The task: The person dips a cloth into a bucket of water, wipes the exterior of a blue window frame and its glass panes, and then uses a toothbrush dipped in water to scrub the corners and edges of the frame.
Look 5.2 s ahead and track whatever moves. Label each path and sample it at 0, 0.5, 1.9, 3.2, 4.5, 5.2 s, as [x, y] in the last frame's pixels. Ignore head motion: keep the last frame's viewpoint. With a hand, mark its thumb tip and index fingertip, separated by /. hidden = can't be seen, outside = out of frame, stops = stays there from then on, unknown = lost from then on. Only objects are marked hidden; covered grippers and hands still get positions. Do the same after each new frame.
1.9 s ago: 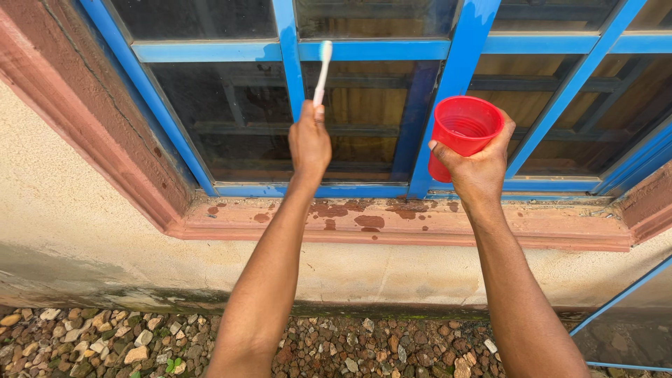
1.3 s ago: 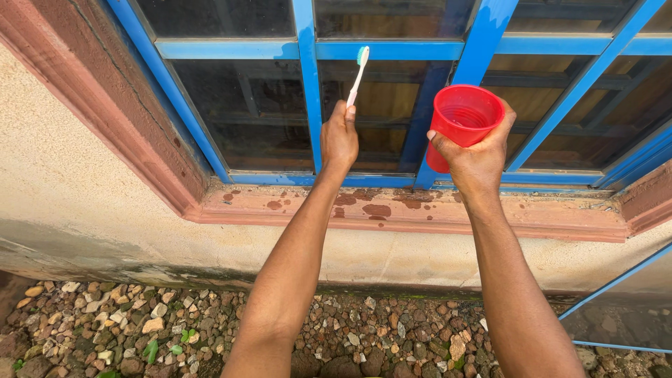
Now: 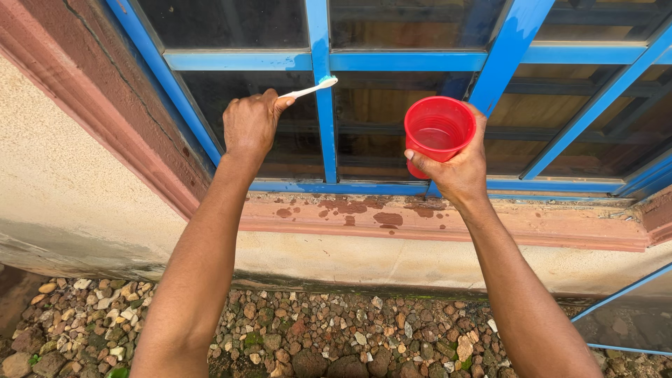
white toothbrush: [303, 91] [309, 90] [301, 163] [336, 181] [334, 188] [339, 184]
red plastic cup: [437, 133] [496, 134] [494, 128] [488, 136] [501, 151] [516, 159]
left hand: [294, 102]/[270, 115] [301, 102]/[275, 113] [287, 167]/[272, 167] [323, 188]/[312, 188] [326, 198]/[311, 208] [333, 197]/[320, 210]
right hand: [404, 153]/[453, 105] [454, 149]/[516, 105] [454, 145]/[516, 100] [450, 151]/[506, 115] [466, 165]/[518, 128] [480, 173]/[536, 136]

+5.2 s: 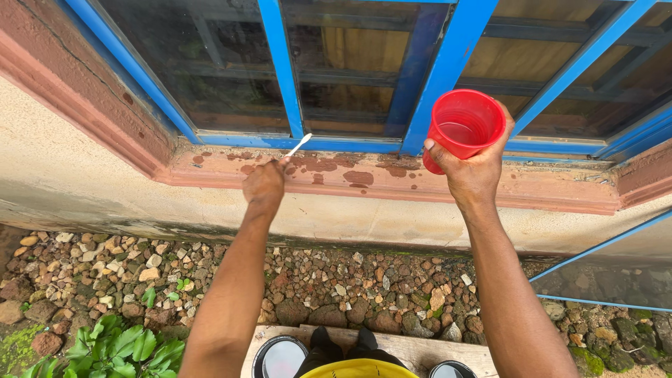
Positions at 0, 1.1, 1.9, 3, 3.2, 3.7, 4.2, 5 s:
white toothbrush: [294, 149] [326, 126] [394, 165] [368, 149] [350, 151] [363, 151] [298, 139] [355, 142]
red plastic cup: [464, 128] [428, 146] [419, 162] [434, 151] [425, 151] [432, 148] stops
left hand: [286, 163]/[274, 177] [308, 144]/[298, 154] [380, 177]/[362, 164] [346, 162]/[347, 153] [332, 165]/[329, 158] [344, 158]/[346, 149] [277, 140]/[281, 131] [332, 139]/[334, 133]
right hand: [424, 144]/[489, 101] [403, 168]/[446, 125] [397, 181]/[441, 134] [410, 168]/[458, 127] [400, 168]/[445, 126] [406, 166]/[454, 123] stops

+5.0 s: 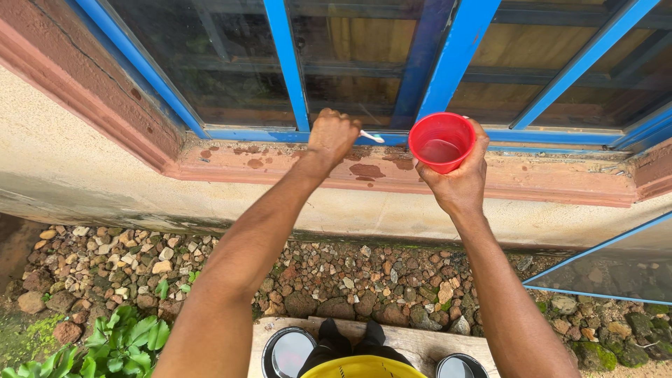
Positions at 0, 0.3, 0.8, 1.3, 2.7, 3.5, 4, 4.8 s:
white toothbrush: [365, 134] [316, 137] [395, 135] [400, 139] [349, 134] [304, 95] [314, 110] [346, 92]
red plastic cup: [441, 144] [442, 145] [455, 144] [479, 146] [450, 143] [424, 144] [424, 140] [428, 140]
left hand: [342, 132]/[344, 126] [295, 140]/[290, 137] [380, 135]/[374, 133] [386, 137]/[380, 134] [335, 139]/[322, 140] [303, 107]/[302, 125] [315, 124]/[324, 144] [334, 110]/[334, 127]
right hand: [412, 160]/[464, 119] [414, 162]/[464, 120] [426, 161]/[480, 119] [448, 161]/[507, 123] [422, 159]/[475, 117] [392, 164]/[446, 117] [393, 161]/[446, 113] [396, 160]/[449, 113]

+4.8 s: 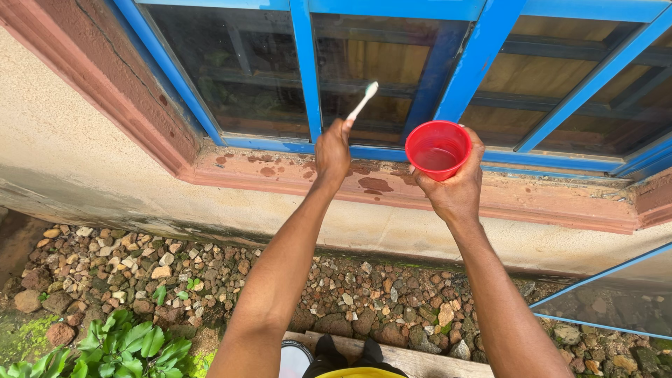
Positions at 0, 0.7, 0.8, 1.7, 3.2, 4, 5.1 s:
white toothbrush: [359, 106] [452, 75] [464, 102] [427, 135] [457, 75] [462, 70] [481, 42]
red plastic cup: [438, 151] [477, 156] [480, 156] [462, 157] [490, 158] [490, 158] [502, 157]
left hand: [347, 122]/[346, 138] [432, 90]/[414, 101] [442, 110]/[419, 119] [405, 138]/[388, 143] [442, 99]/[439, 113] [446, 95]/[446, 110] [452, 63]/[440, 70]
right hand: [407, 169]/[459, 127] [447, 170]/[505, 132] [453, 171]/[507, 132] [435, 173]/[484, 139] [457, 175]/[519, 137] [456, 172]/[517, 136] [466, 172]/[532, 135]

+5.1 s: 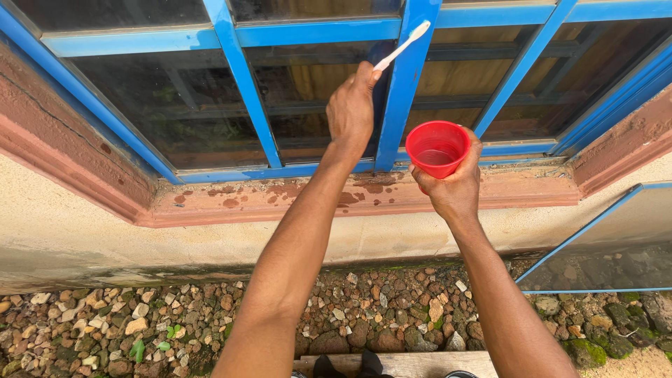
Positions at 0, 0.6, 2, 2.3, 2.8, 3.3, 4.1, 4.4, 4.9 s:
white toothbrush: [398, 50] [372, 51] [361, 35] [234, 48] [360, 139] [372, 163] [354, 15] [246, 41] [309, 34]
red plastic cup: [437, 150] [415, 148] [381, 143] [387, 138] [392, 147] [390, 151] [385, 135] [382, 135] [376, 135]
left hand: [377, 72]/[369, 80] [355, 82]/[351, 84] [350, 61]/[345, 76] [230, 74]/[235, 89] [346, 133]/[328, 143] [363, 161]/[354, 151] [341, 33]/[320, 37] [242, 61]/[232, 77] [298, 59]/[284, 70]
right hand: [409, 169]/[458, 126] [390, 168]/[433, 124] [356, 163]/[394, 115] [365, 160]/[401, 116] [373, 169]/[407, 122] [369, 171]/[405, 126] [364, 156]/[400, 112] [360, 155]/[395, 110] [353, 155]/[389, 112]

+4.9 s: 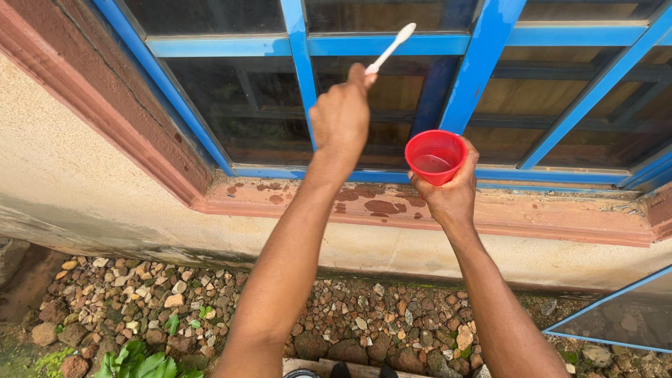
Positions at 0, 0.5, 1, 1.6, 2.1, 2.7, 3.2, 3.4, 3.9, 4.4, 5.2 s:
white toothbrush: [385, 54] [392, 56] [363, 55] [315, 57] [391, 62] [448, 62] [331, 61] [448, 78] [422, 111] [372, 99] [359, 156]
red plastic cup: [435, 158] [404, 158] [426, 157] [432, 157] [436, 155] [462, 162] [471, 164] [476, 164] [484, 166] [471, 166] [444, 165]
left hand: [371, 76]/[355, 84] [378, 80]/[363, 87] [356, 79]/[344, 88] [311, 80]/[300, 96] [378, 86]/[366, 94] [431, 87]/[413, 93] [333, 90]/[329, 98] [428, 98]/[416, 101] [405, 124]/[389, 127] [365, 120]/[361, 125] [351, 169]/[348, 180]
right hand: [408, 174]/[453, 136] [381, 177]/[422, 137] [399, 172]/[443, 136] [406, 172]/[453, 134] [408, 170]/[457, 131] [431, 176]/[485, 140] [439, 180]/[495, 144] [444, 179]/[501, 142] [450, 181]/[508, 145] [439, 182]/[494, 144] [417, 180]/[463, 143]

